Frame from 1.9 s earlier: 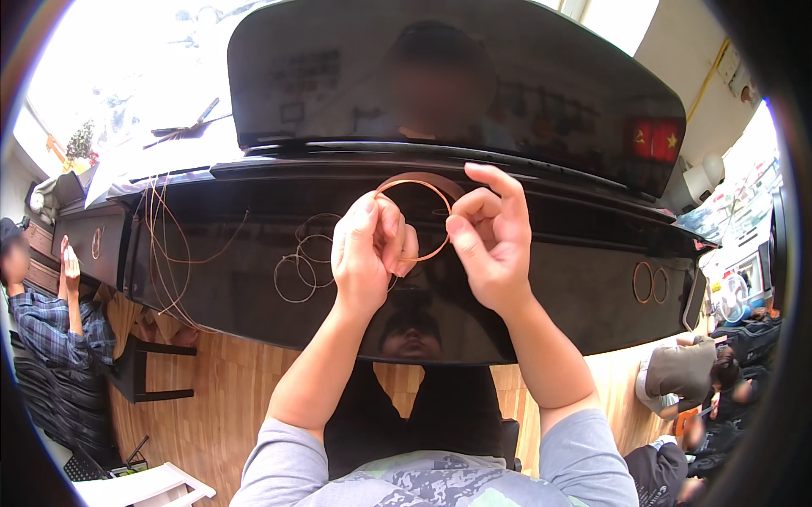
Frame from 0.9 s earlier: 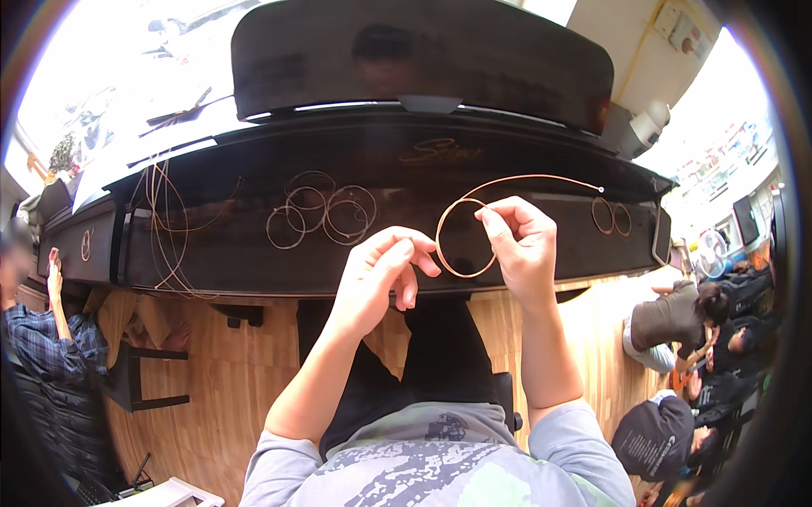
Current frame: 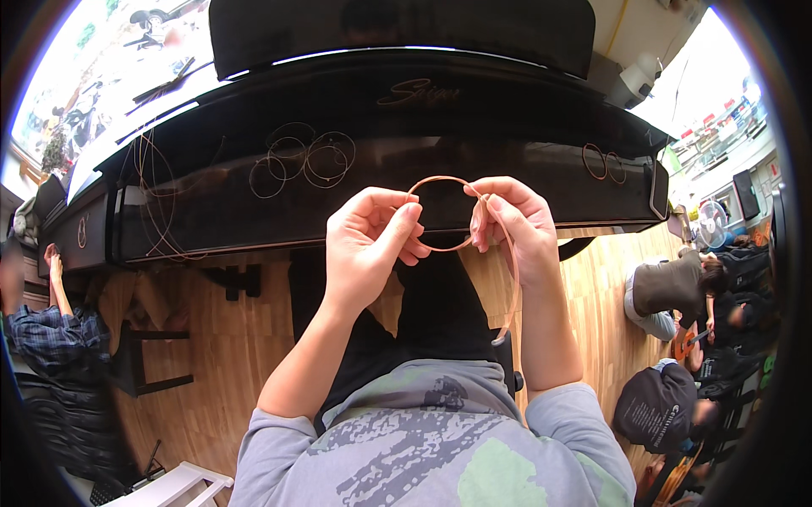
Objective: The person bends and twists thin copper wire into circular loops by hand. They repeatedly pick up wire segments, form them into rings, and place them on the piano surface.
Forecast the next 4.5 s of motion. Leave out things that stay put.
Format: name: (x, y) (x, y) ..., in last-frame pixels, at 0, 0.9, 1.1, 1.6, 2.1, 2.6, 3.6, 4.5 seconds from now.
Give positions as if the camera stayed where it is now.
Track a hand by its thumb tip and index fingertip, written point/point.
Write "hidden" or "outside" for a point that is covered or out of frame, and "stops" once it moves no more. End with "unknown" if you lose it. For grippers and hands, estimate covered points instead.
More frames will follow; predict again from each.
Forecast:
copper wire coil: (443, 180) (452, 194) (450, 204) (449, 221) (447, 213) (445, 218) (454, 223) (451, 235)
left hand: (414, 207)/(415, 203) (428, 218)/(428, 204) (427, 221)/(428, 208) (433, 227)/(435, 216) (423, 213)/(432, 213) (386, 195)/(398, 193) (405, 213)/(416, 209) (410, 218)/(422, 218)
right hand: (498, 192)/(471, 188) (464, 229)/(479, 229) (469, 230)/(479, 228) (469, 235)/(459, 220) (474, 220)/(463, 212) (475, 255)/(467, 241) (466, 277)/(460, 264) (522, 234)/(509, 211)

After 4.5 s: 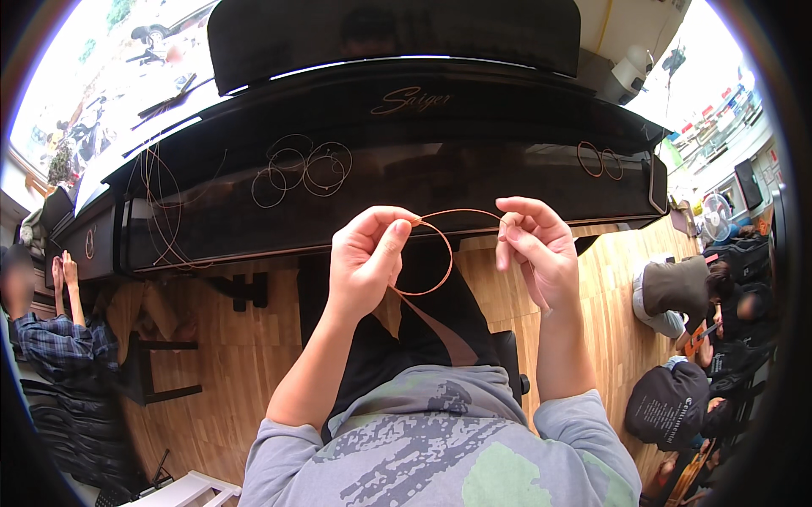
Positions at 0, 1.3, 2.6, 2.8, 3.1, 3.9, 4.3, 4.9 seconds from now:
copper wire coil: (443, 236) (454, 263) (445, 252) (451, 245) (454, 249) (461, 236) (456, 201) (482, 166)
left hand: (402, 221)/(415, 220) (442, 256)/(441, 226) (427, 249)/(448, 198) (433, 252)/(457, 210) (430, 248)/(446, 221) (443, 233)/(448, 209) (439, 230)/(406, 169) (451, 292)/(455, 261)
right hand: (513, 231)/(499, 210) (471, 216)/(461, 227) (473, 261)/(475, 253) (464, 270)/(467, 260) (469, 244)/(466, 227) (467, 241)/(470, 235) (487, 234)/(487, 235) (555, 188)/(540, 179)

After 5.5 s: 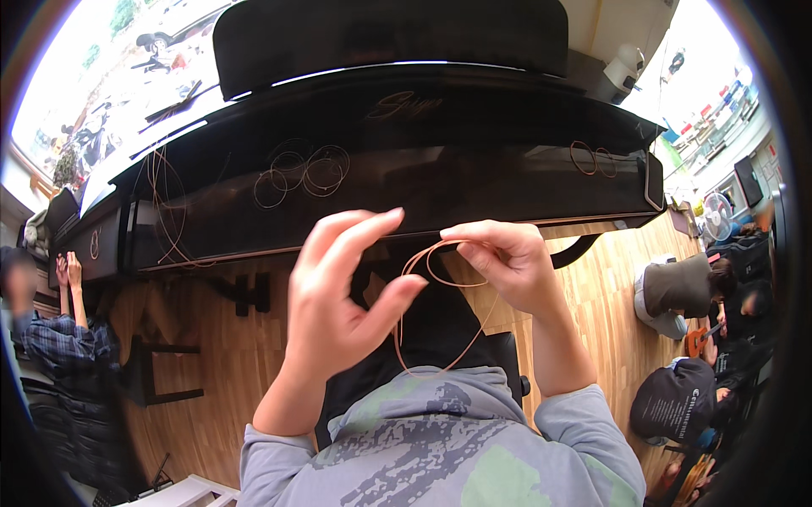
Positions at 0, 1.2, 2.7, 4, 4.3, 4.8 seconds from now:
copper wire coil: (436, 247) (418, 250) (422, 214) (339, 282) (333, 303) (357, 316)
left hand: (411, 279)/(401, 234) (401, 275)/(390, 287) (368, 238)/(369, 224) (257, 267)/(255, 275) (233, 281)/(232, 295) (279, 285)/(277, 286)
right hand: (462, 246)/(451, 231) (449, 251)/(444, 229) (482, 226)/(481, 199) (410, 295)/(401, 285) (410, 292)/(410, 289) (428, 290)/(421, 291)

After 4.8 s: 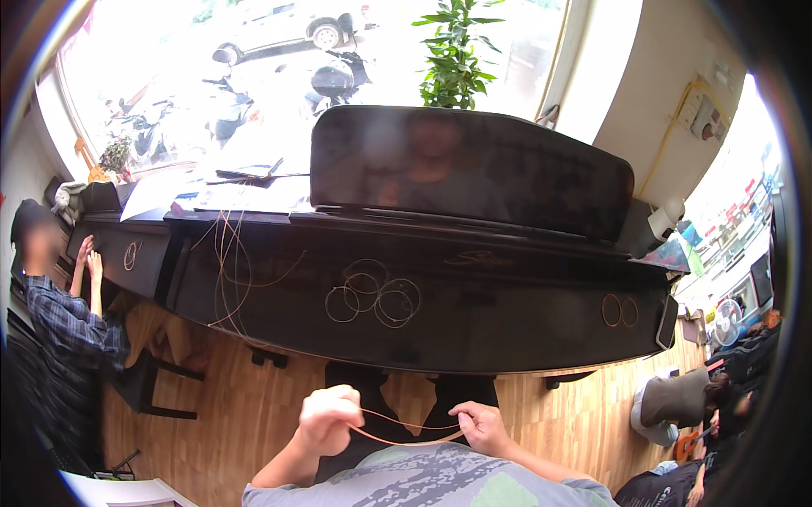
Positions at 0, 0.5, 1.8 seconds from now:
copper wire coil: (406, 435) (430, 409) (377, 316)
left hand: (356, 412)/(361, 419) (385, 394)/(385, 398) (286, 341)/(293, 361)
right hand: (459, 415)/(454, 414) (482, 411)/(477, 408) (478, 340)/(467, 337)

